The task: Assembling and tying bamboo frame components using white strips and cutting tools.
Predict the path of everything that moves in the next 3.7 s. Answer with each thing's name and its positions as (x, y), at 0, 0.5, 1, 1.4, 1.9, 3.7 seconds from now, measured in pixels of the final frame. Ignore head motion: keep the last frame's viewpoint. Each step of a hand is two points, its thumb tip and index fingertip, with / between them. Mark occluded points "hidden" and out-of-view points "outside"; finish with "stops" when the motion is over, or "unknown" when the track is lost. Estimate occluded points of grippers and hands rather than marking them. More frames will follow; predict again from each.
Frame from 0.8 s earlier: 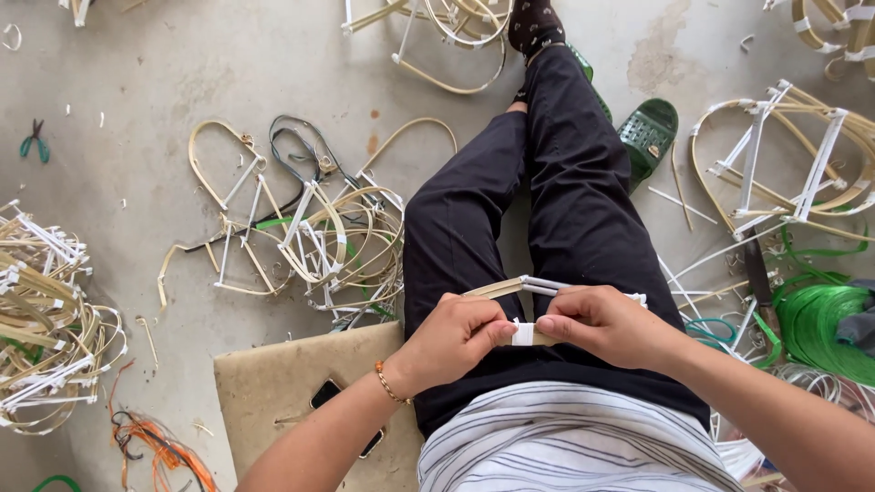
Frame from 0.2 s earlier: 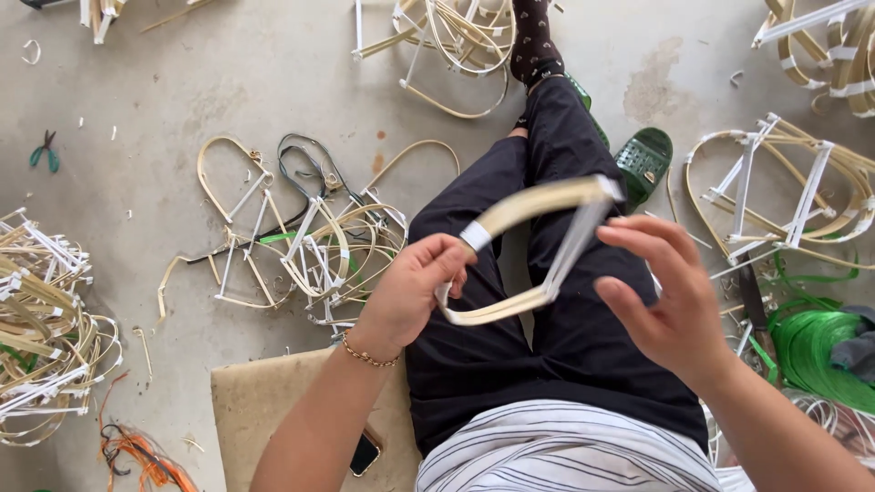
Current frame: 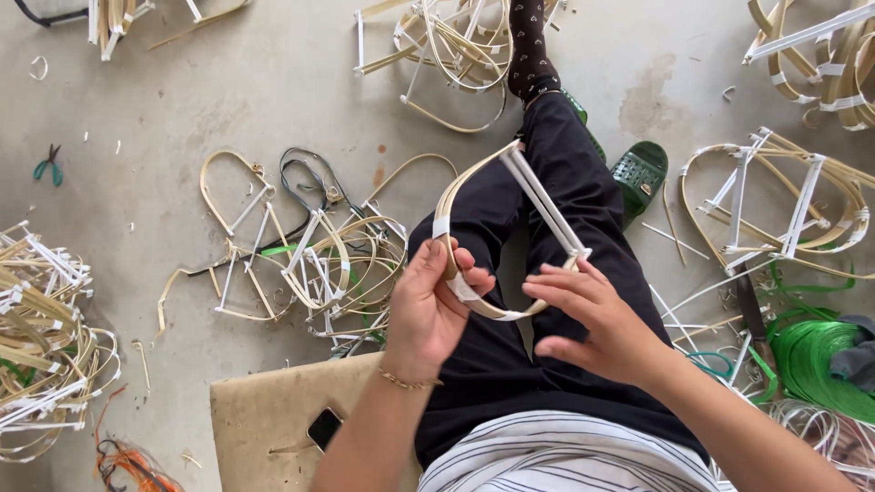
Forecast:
D-shaped bamboo frame with white crossbar: (506, 232) (538, 311) (505, 310) (519, 307) (523, 289) hidden
dark grey cloth: (856, 355) (856, 355) (856, 355) (852, 328) (754, 278) hidden
left hand: (429, 245)/(449, 247) (522, 308)/(515, 305) (473, 323)/(468, 325) (429, 322)/(422, 295) (447, 313)/(431, 295) (380, 246)/(376, 247)
right hand: (541, 346)/(533, 285) (564, 310)/(561, 326) (571, 327)/(567, 298) (847, 335)/outside (769, 268)/(762, 266) unknown

